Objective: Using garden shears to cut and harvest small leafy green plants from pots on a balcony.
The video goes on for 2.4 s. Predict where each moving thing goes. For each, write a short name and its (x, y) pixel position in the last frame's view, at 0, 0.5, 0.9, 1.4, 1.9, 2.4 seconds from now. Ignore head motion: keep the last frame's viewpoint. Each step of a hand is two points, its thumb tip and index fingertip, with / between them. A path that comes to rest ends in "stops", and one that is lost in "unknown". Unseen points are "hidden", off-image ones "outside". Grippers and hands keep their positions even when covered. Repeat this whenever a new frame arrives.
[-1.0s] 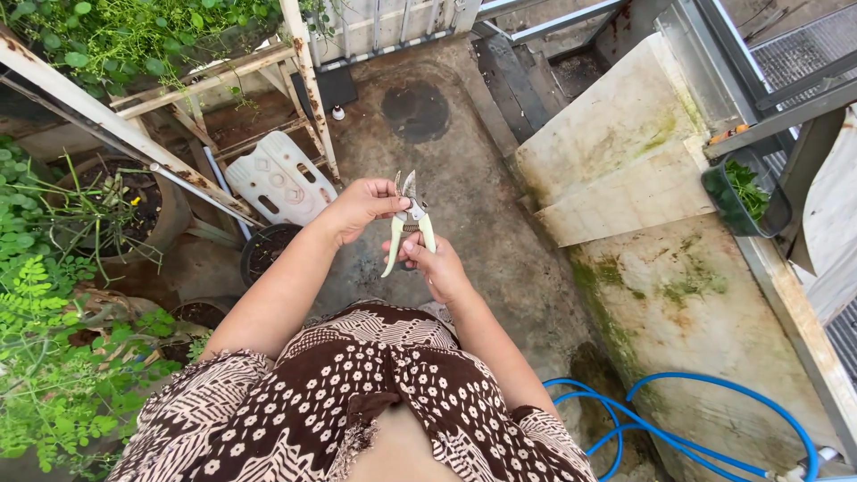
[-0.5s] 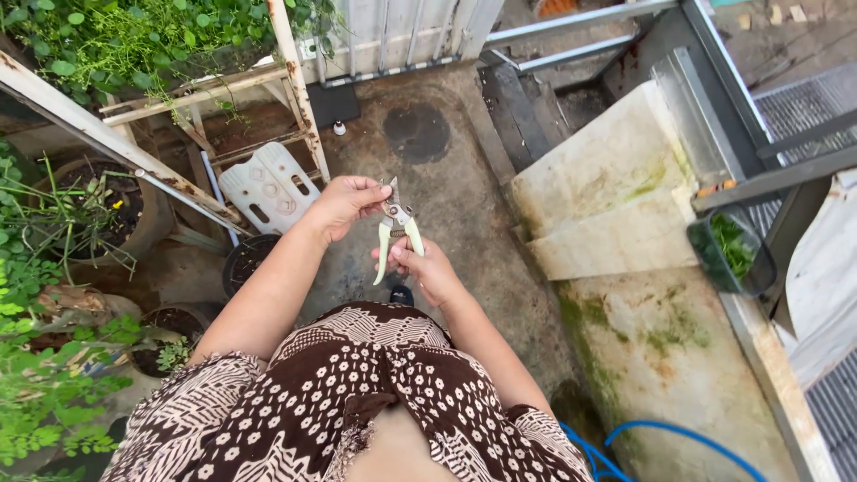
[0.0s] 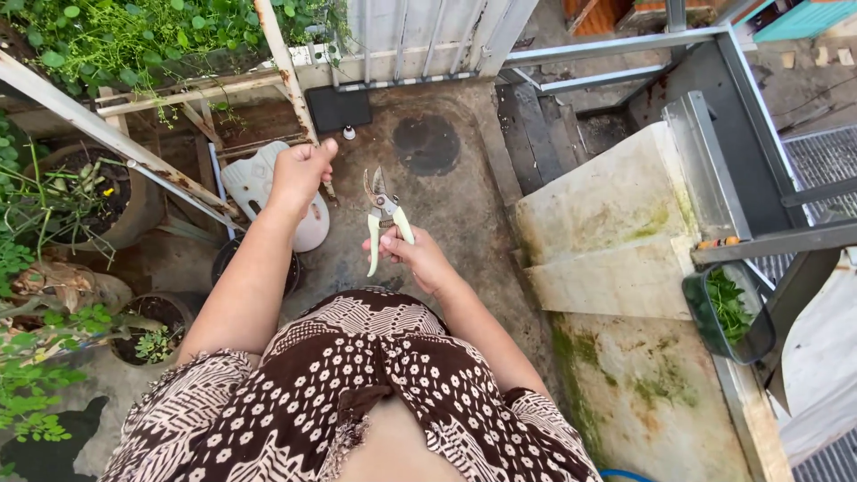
garden shears with pale green handles: (384, 214) (376, 190) (377, 182) (373, 178) stops
left hand: (331, 142)/(328, 164) (326, 129)/(325, 152) (338, 123)/(341, 138) (335, 122)/(337, 126) (329, 128)/(332, 124) (344, 127)/(342, 138)
right hand: (383, 238)/(381, 244) (376, 212)/(373, 219) (378, 206)/(373, 211) (375, 201)/(371, 208) (373, 199)/(371, 205) (376, 194)/(372, 201)

